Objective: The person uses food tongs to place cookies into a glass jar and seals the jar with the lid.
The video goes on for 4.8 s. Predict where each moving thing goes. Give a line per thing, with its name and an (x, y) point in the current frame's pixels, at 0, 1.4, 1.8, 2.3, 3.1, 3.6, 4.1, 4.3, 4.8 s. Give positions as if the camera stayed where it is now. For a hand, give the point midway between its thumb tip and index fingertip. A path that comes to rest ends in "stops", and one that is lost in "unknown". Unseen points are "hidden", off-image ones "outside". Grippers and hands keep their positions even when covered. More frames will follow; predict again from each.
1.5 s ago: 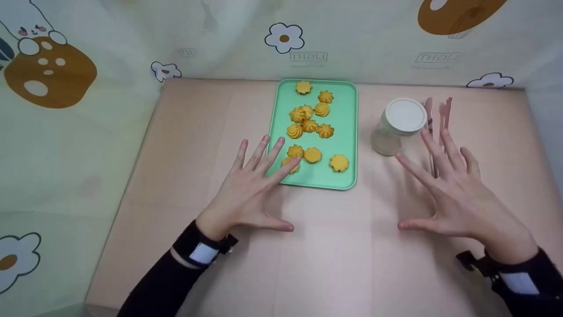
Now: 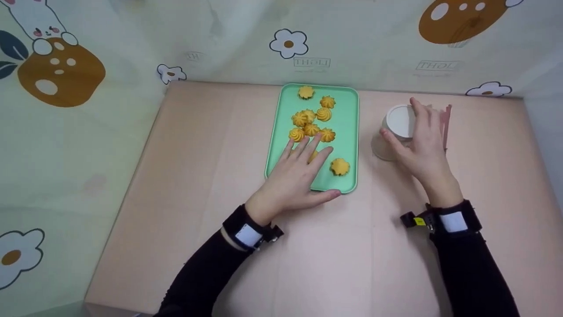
clear glass jar: (390, 141) (342, 194) (342, 198) (338, 196) (346, 218) (339, 200) (340, 200) (341, 202) (341, 205)
round jar lid: (406, 122) (359, 189) (359, 189) (350, 183) (356, 205) (343, 192) (346, 193) (347, 196) (347, 202)
left hand: (332, 172) (353, 196) (352, 201) (350, 195) (352, 221) (341, 197) (342, 195) (343, 200) (346, 204)
right hand: (394, 119) (338, 187) (337, 193) (332, 185) (339, 215) (330, 193) (330, 194) (329, 198) (333, 214)

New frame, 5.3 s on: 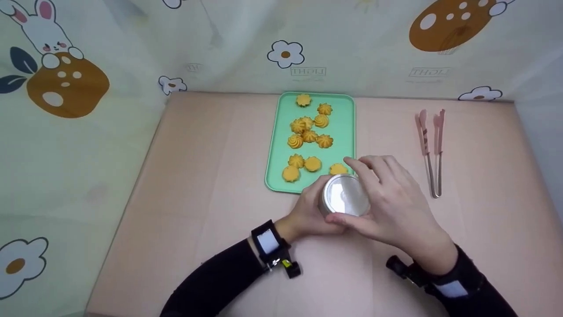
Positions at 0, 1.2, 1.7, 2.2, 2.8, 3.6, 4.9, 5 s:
clear glass jar: (340, 204) (340, 204) (339, 206) (340, 205) (343, 204) (346, 201) (343, 217) (343, 218)
round jar lid: (347, 196) (346, 197) (344, 198) (366, 188) (393, 150) stops
pink food tongs: (432, 151) (432, 151) (432, 151) (432, 151) (432, 151) (432, 151) (435, 139) (436, 133)
left hand: (342, 204) (342, 203) (342, 203) (345, 209) (348, 209) (351, 209) (347, 226) (347, 225)
right hand: (333, 192) (328, 199) (327, 202) (351, 193) (380, 149) (390, 142) (435, 146) (436, 138)

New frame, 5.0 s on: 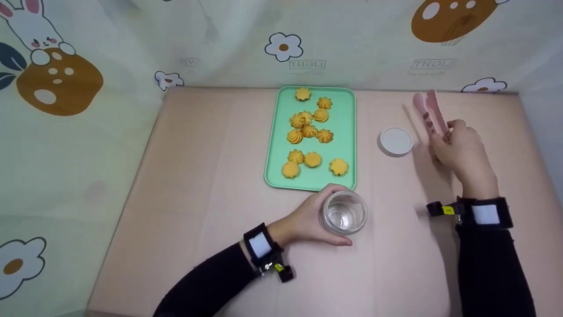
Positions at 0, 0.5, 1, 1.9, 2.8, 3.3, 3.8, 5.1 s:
pink food tongs: (439, 130) (379, 153) (365, 170) (362, 171) (360, 169) (361, 153) (392, 180) (397, 190)
yellow flower-shaped cookie: (339, 166) (339, 166) (339, 166) (338, 168) (331, 167) (335, 154) (344, 183) (344, 217)
right hand: (438, 132) (388, 153) (375, 173) (373, 175) (375, 178) (382, 166) (410, 193) (406, 205)

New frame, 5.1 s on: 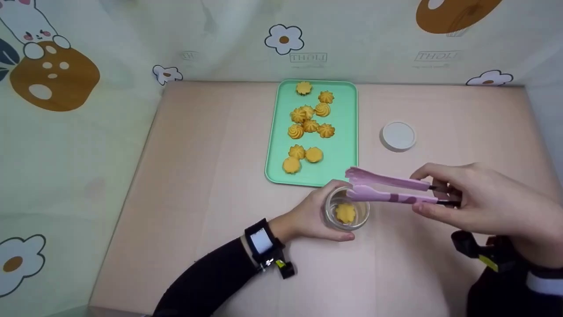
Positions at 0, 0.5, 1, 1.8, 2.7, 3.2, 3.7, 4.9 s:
pink food tongs: (404, 191) (388, 138) (363, 140) (355, 145) (358, 145) (371, 135) (376, 130) (408, 179)
yellow ridged star cookie: (326, 130) (326, 130) (326, 130) (326, 130) (327, 133) (337, 121) (338, 117) (347, 180)
right hand: (409, 202) (389, 146) (362, 143) (355, 150) (358, 151) (367, 140) (375, 140) (415, 191)

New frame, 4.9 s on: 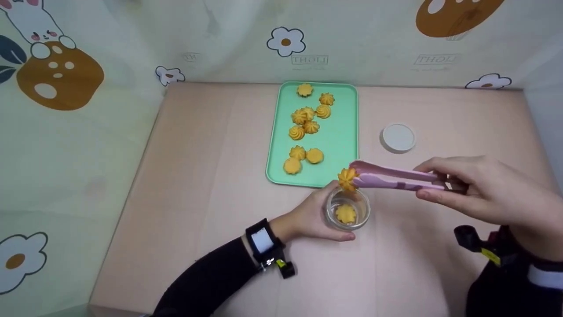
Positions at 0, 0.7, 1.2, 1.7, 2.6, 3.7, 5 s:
pink food tongs: (408, 180) (401, 206) (399, 210) (401, 212) (391, 155) (348, 119) (356, 130)
yellow ridged star cookie: (347, 180) (344, 208) (344, 211) stops
right hand: (415, 191) (406, 215) (404, 221) (406, 221) (391, 164) (347, 123) (357, 138)

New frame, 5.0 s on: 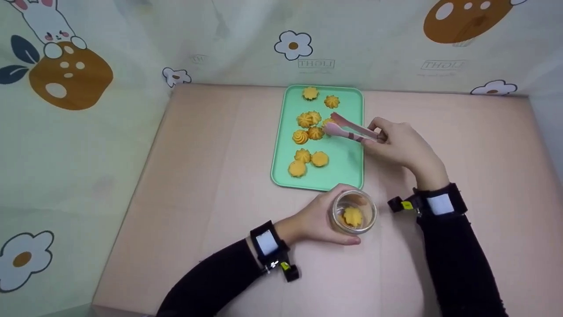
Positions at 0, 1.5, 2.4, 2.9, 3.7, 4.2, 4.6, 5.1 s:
pink food tongs: (362, 134) (414, 204) (404, 209) (400, 210) (402, 207) (393, 156) (375, 139) (355, 149)
yellow swirl cookie: (329, 125) (358, 198) (353, 209) (351, 209) (354, 218) stops
right hand: (363, 142) (421, 213) (411, 217) (408, 219) (407, 215) (401, 168) (378, 149) (357, 155)

